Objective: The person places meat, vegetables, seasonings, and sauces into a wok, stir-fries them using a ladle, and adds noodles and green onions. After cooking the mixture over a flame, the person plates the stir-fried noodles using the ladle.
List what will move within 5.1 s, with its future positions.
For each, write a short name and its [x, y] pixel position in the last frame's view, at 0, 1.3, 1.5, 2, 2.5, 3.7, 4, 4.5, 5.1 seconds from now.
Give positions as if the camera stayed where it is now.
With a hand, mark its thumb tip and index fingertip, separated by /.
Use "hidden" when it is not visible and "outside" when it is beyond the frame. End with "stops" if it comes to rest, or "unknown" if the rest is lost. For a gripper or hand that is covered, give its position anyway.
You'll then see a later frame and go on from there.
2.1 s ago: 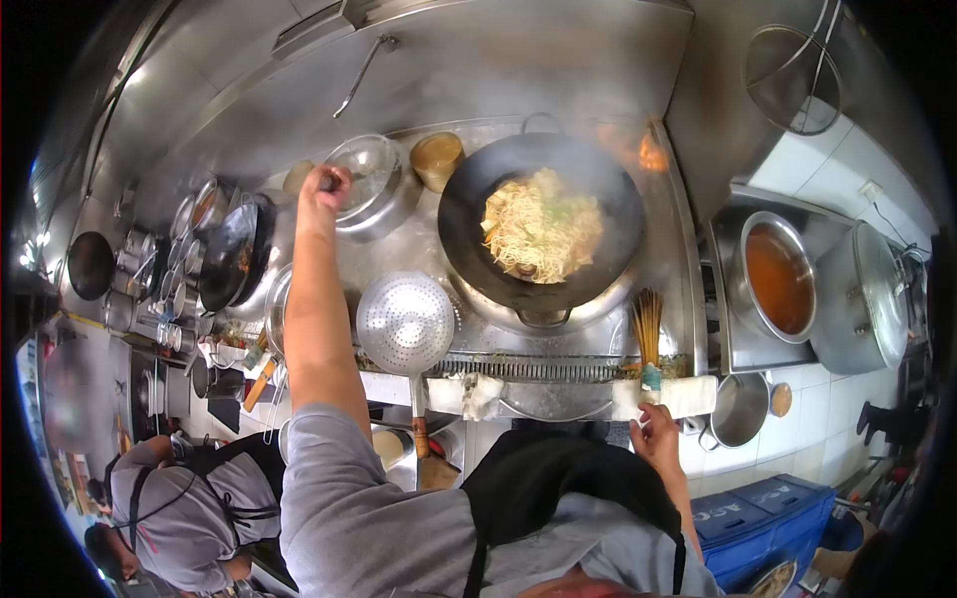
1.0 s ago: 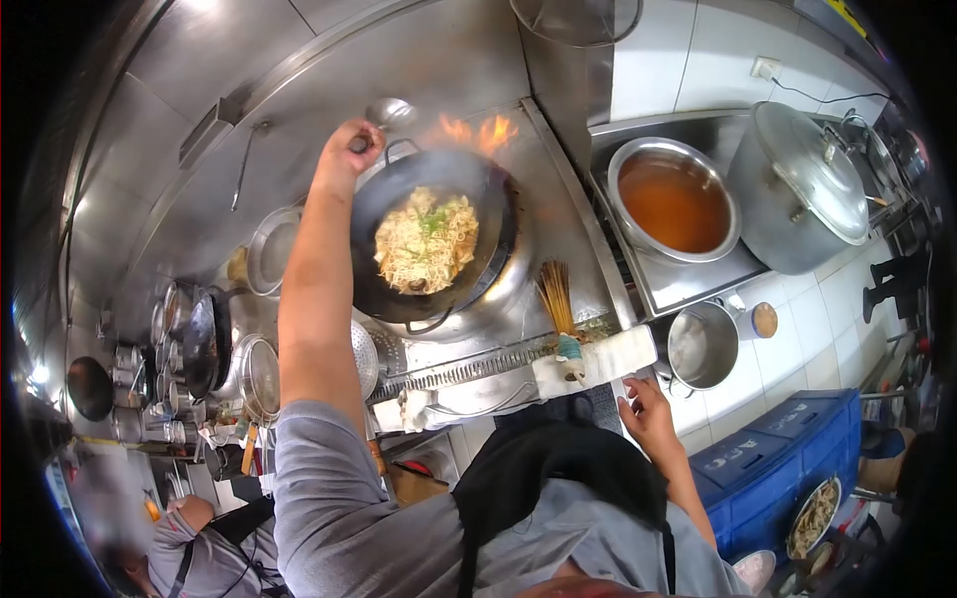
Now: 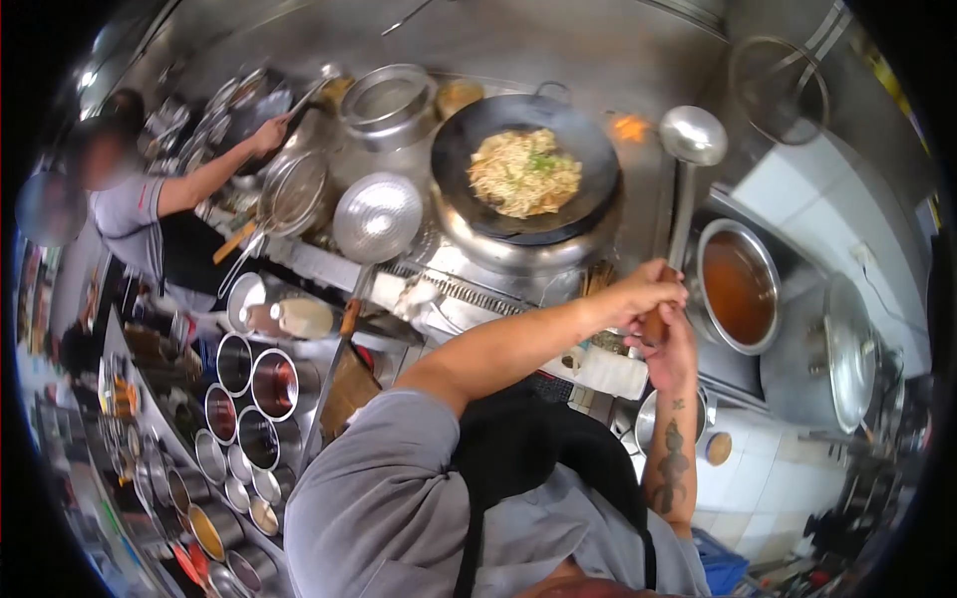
long steel ladle: [683, 209] [667, 227] [662, 209] [565, 161] [533, 200] [547, 190] [589, 208] [517, 178] [527, 232]
black wok: [525, 166] [525, 166] [525, 166] [526, 167] [530, 171] [519, 202] [530, 169] [530, 170] [519, 180]
small white cloth: [417, 300] [414, 285] [407, 257] [485, 240] [481, 230] [471, 295] [481, 229] [485, 230] [481, 248]
left hand: [684, 293]/[679, 280] [417, 292]/[413, 273] [411, 254]/[418, 251] [477, 211]/[495, 224] [490, 221]/[492, 222] [481, 272]/[488, 277] [491, 221]/[494, 223] [494, 221]/[497, 223] [489, 232]/[498, 234]
right hand: [666, 305]/[652, 295] [651, 297]/[655, 296] [646, 285]/[649, 283] [566, 204]/[570, 209] [569, 259]/[573, 256] [600, 267]/[606, 247] [647, 274]/[652, 256] [530, 221]/[538, 214] [608, 303]/[609, 279]

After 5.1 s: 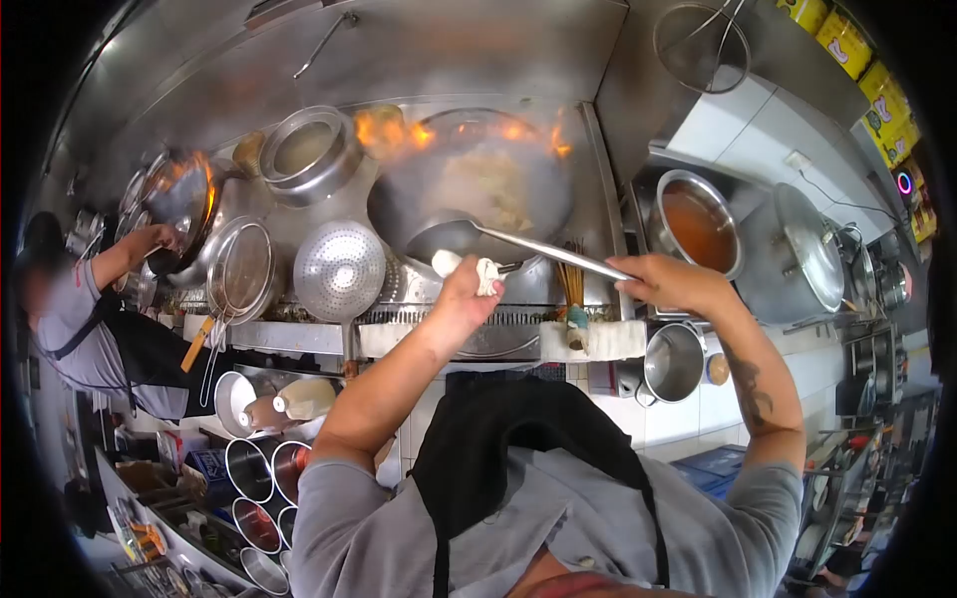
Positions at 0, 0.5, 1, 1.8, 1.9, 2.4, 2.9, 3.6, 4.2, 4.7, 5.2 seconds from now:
long steel ladle: [523, 242] [532, 193] [528, 218] [552, 200] [552, 215] [539, 157] [487, 200] [559, 227] [527, 203] [526, 186] [522, 233]
small white cloth: [473, 271] [469, 286] [461, 260] [458, 252] [459, 252] [459, 252] [458, 252] [476, 261] [474, 322] [470, 312] [466, 271]
left hand: [476, 253]/[486, 252] [472, 273]/[481, 276] [466, 250]/[473, 250] [465, 240]/[468, 241] [465, 240]/[468, 241] [468, 241]/[470, 241] [470, 241]/[470, 241] [476, 247]/[486, 246] [479, 304]/[486, 306] [475, 301]/[483, 302] [475, 253]/[483, 252]
right hand: [621, 284]/[610, 262] [601, 248]/[598, 225] [591, 253]/[581, 232] [613, 253]/[613, 238] [624, 263]/[624, 248] [581, 205]/[586, 201] [528, 239]/[530, 227] [601, 257]/[599, 246] [591, 253]/[590, 236] [599, 251]/[592, 222] [602, 275]/[593, 252]

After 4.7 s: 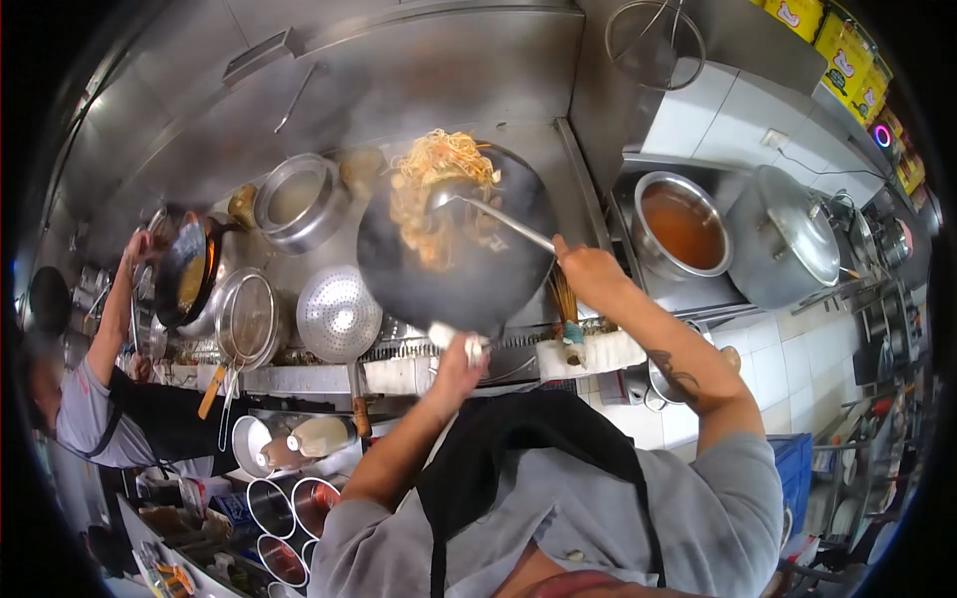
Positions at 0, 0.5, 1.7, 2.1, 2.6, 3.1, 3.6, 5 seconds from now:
long steel ladle: [498, 215] [499, 261] [501, 228] [504, 249] [504, 215] [500, 173] [479, 189] [501, 230]
black wok: [456, 236] [450, 226] [456, 226] [448, 221] [448, 232] [443, 210] [441, 210] [458, 227]
small white cloth: [464, 341] [454, 302] [452, 308] [447, 297] [456, 326] [447, 282] [448, 282] [460, 317]
left hand: [467, 330]/[475, 330] [461, 284]/[468, 283] [456, 298]/[463, 300] [453, 286]/[461, 285] [461, 316]/[466, 317] [454, 271]/[456, 273] [455, 270]/[457, 272] [463, 307]/[470, 309]
right hand: [577, 267]/[566, 240] [581, 291]/[571, 269] [562, 260]/[558, 245] [584, 282]/[577, 261] [579, 255]/[577, 239] [526, 209]/[533, 207] [494, 222]/[499, 224] [562, 263]/[562, 251]

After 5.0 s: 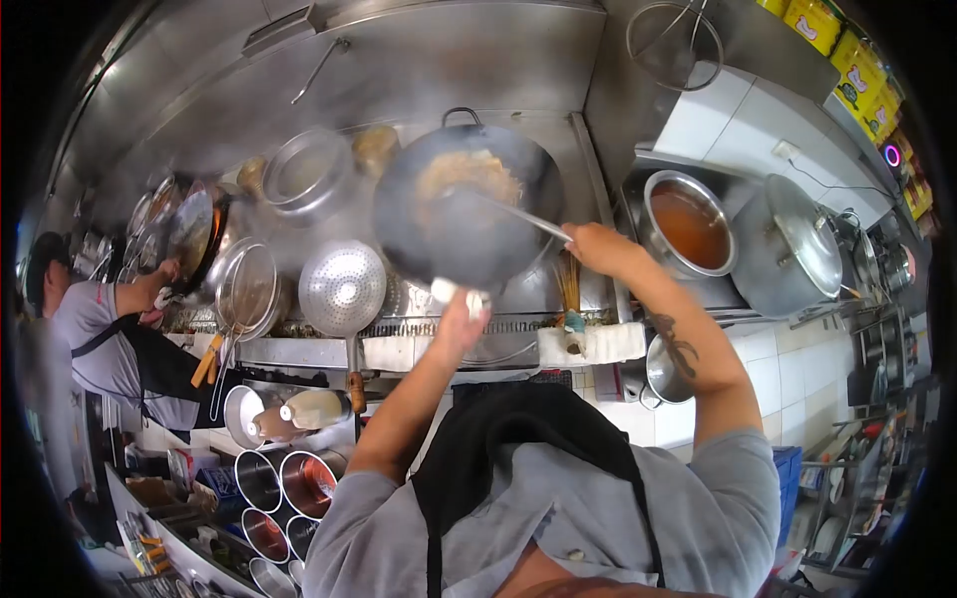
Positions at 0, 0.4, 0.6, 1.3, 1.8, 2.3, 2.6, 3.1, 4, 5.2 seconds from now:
long steel ladle: [511, 211] [506, 205] [509, 197] [511, 209] [542, 166] [482, 173] [464, 209] [505, 238] [511, 206] [513, 171]
black wok: [468, 206] [466, 202] [461, 215] [464, 204] [460, 190] [455, 188] [453, 190] [459, 202] [465, 222] [453, 189]
small white cloth: [464, 296] [459, 291] [464, 317] [461, 283] [457, 263] [456, 261] [457, 262] [459, 272] [469, 332] [450, 261]
left hand: [468, 286]/[474, 289] [464, 283]/[471, 286] [469, 306]/[476, 307] [467, 273]/[474, 274] [462, 253]/[465, 254] [463, 249]/[465, 252] [464, 249]/[466, 251] [461, 262]/[470, 262] [474, 318]/[480, 319] [459, 245]/[459, 248]
right hand: [570, 247]/[570, 236] [570, 245]/[569, 231] [580, 243]/[578, 223] [579, 250]/[577, 239] [581, 212]/[582, 196] [499, 204]/[505, 195] [503, 244]/[503, 231] [584, 271]/[572, 248] [583, 252]/[580, 237] [539, 211]/[545, 207]

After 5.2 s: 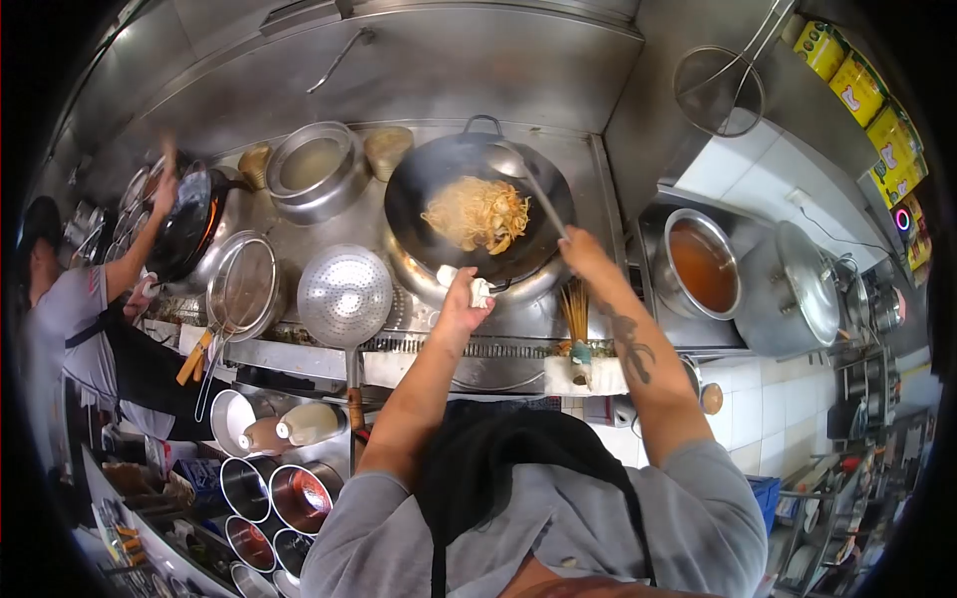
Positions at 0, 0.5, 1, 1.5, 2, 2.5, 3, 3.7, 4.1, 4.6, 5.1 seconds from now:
long steel ladle: [540, 196] [538, 249] [544, 254] [541, 254] [537, 235] [532, 274] [566, 238] [490, 231] [542, 258] [546, 232] [551, 269]
black wok: [478, 209] [477, 221] [489, 233] [488, 247] [484, 242] [482, 229] [479, 224] [476, 210] [477, 227] [489, 249] [487, 228]
small white cloth: [468, 286] [476, 302] [483, 318] [482, 365] [470, 353] [472, 313] [464, 313] [466, 285] [484, 307] [480, 359] [473, 303]
left hand: [479, 270]/[479, 273] [485, 285]/[489, 283] [487, 307]/[494, 310] [489, 348]/[496, 350] [479, 340]/[484, 343] [478, 294]/[486, 294] [471, 303]/[476, 307] [474, 275]/[475, 275] [489, 292]/[496, 292] [488, 347]/[492, 348] [477, 291]/[486, 292]
right hand: [562, 241]/[567, 237] [613, 292]/[606, 268] [605, 301]/[600, 282] [606, 307]/[604, 295] [604, 293]/[603, 278] [615, 320]/[604, 298] [635, 296]/[631, 272] [523, 279]/[524, 270] [617, 310]/[609, 284] [607, 287]/[606, 268] [628, 312]/[620, 295]

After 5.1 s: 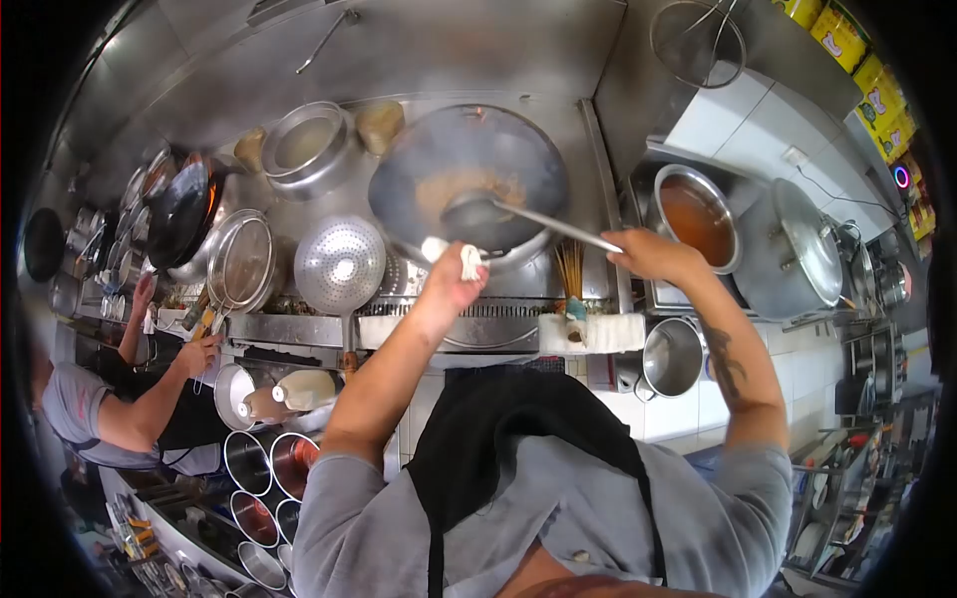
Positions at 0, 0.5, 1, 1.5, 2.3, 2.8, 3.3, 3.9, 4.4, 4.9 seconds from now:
long steel ladle: [532, 217] [561, 168] [474, 182] [520, 214] [553, 223] [569, 160] [478, 177] [537, 225] [534, 211] [515, 212]
small white cloth: [459, 257] [452, 249] [456, 242] [466, 252] [464, 273] [459, 267] [461, 244] [476, 261] [473, 282] [453, 260]
left hand: [463, 245]/[471, 245] [459, 237]/[462, 239] [465, 228]/[464, 232] [468, 236]/[476, 235] [474, 256]/[481, 253] [469, 257]/[471, 259] [471, 234]/[470, 235] [481, 246]/[488, 243] [475, 266]/[482, 269] [457, 243]/[467, 248]
right hand: [613, 257]/[605, 241] [618, 222]/[618, 204] [513, 225]/[510, 214] [609, 260]/[600, 238] [647, 258]/[640, 244] [613, 235]/[615, 211] [499, 216]/[501, 204] [620, 248]/[605, 224] [608, 250]/[600, 230] [582, 259]/[578, 246]

